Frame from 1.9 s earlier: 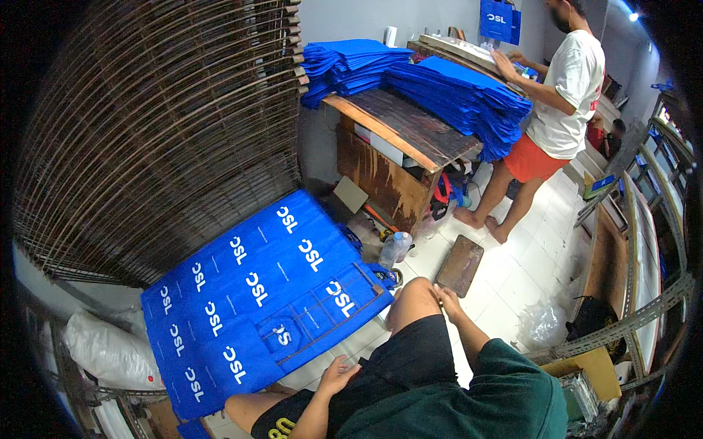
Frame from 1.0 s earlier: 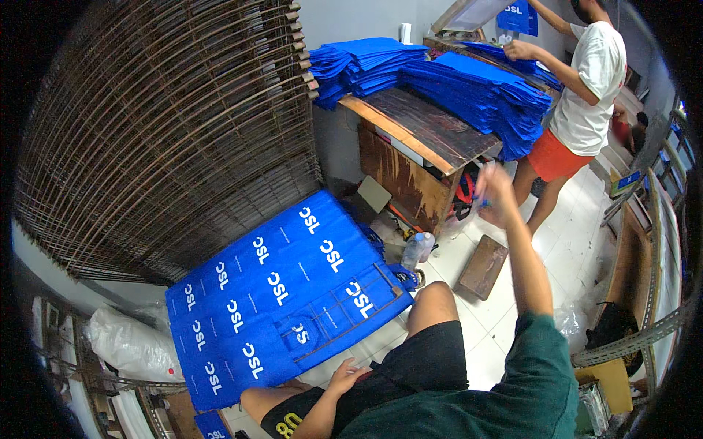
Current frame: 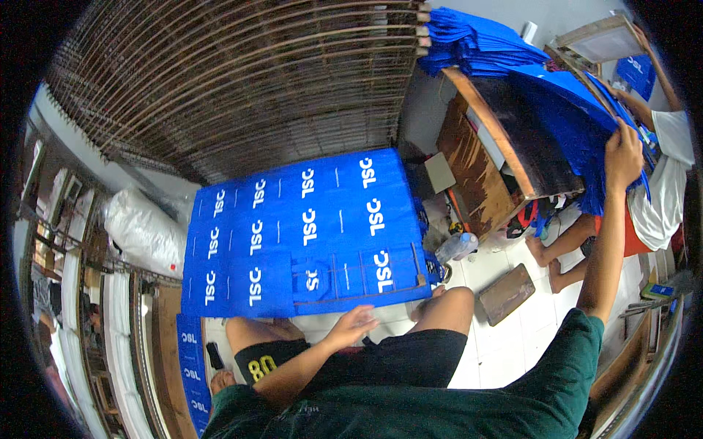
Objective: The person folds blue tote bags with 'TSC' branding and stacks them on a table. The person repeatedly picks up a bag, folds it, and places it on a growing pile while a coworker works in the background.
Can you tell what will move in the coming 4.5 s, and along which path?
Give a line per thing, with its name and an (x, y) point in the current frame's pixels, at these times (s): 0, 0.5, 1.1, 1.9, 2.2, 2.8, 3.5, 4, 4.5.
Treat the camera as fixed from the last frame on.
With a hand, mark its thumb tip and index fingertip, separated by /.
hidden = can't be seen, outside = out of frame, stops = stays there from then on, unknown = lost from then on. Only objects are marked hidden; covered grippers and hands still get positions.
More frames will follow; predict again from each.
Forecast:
blue tote bag with white logo: (573, 99) (446, 254) (337, 312) (301, 284) stops
left hand: (376, 325)/(371, 309) (338, 235)/(404, 248) (295, 298)/(300, 281) (282, 309)/(283, 304) (281, 309)/(279, 301) (282, 310)/(277, 301) (279, 309)/(275, 301) (279, 304)/(271, 296) (332, 343)/(331, 323)
right hand: (619, 130)/(621, 117) (576, 262)/(573, 235) (392, 274)/(392, 265) (363, 300)/(354, 291) (364, 302)/(357, 291) (363, 299)/(360, 287) (352, 299)/(359, 286) (363, 312)/(367, 301) (378, 321)/(382, 310)

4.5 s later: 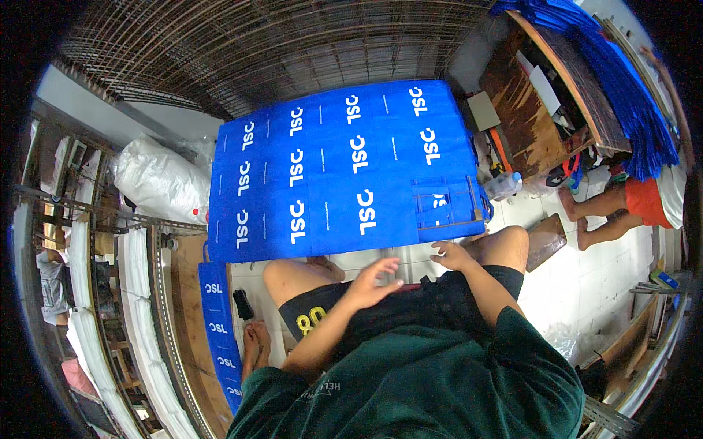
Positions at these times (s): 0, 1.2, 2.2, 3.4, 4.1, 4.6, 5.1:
blue tote bag with white logo: hidden hidden hidden hidden (454, 214) (428, 206) (427, 206)
left hand: (398, 281)/(394, 259) (402, 280)/(396, 262) (390, 280)/(384, 261) (446, 256)/(446, 252) (387, 242)/(389, 224) (389, 238)/(380, 221) (388, 238)/(383, 227)
right hand: (432, 258)/(434, 247) (537, 238)/(519, 241) (634, 142)/(631, 144) unknown

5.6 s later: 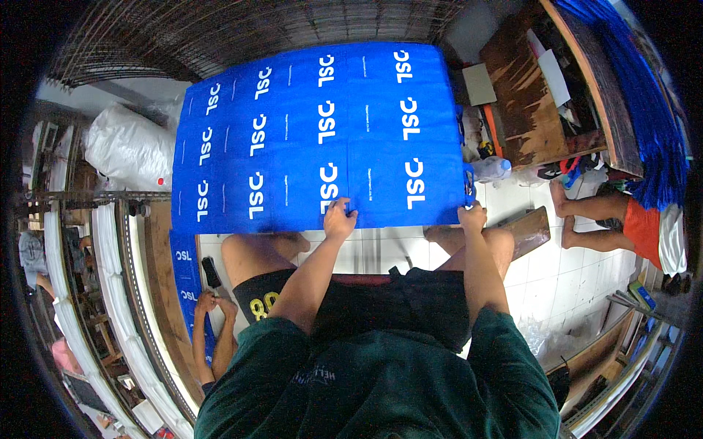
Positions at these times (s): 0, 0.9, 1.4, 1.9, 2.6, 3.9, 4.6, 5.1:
wire drying rack shelf: (275, 11) outside (278, 120) (291, 141) (296, 134) stops
left hand: (354, 213)/(346, 201) outside (325, 152)/(317, 148) (358, 233)/(346, 210) (369, 281)/(363, 246) (369, 270)/(365, 243) stops
right hand: (461, 207)/(471, 202) (466, 189)/(468, 190) (508, 197)/(516, 192) (518, 230)/(521, 229) (517, 245)/(501, 239) (496, 219)/(502, 225) stops

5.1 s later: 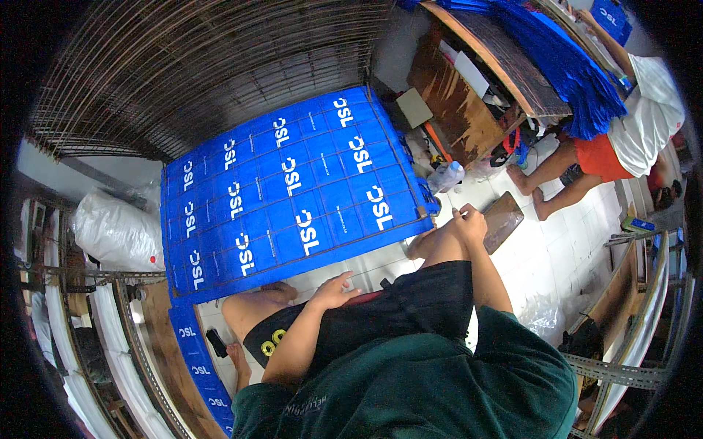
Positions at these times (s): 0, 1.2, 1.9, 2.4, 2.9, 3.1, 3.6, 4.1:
blue tote bag with white logo: hidden hidden hidden (566, 40) (563, 32) (569, 36) (583, 46) (588, 30)
left hand: (360, 294)/(350, 274) (362, 288)/(350, 269) (339, 286)/(324, 293) (316, 272)/(327, 281) (340, 263)/(339, 275) (343, 260)/(341, 270) (342, 263)/(339, 269) (368, 257)/(362, 256)
right hand: (456, 211)/(462, 214) (491, 214)/(492, 220) (593, 83)/(589, 90) (588, 67)/(606, 65) (586, 83)/(594, 78) (586, 85)/(593, 81) (606, 84)/(613, 80) (630, 47)/(631, 35)

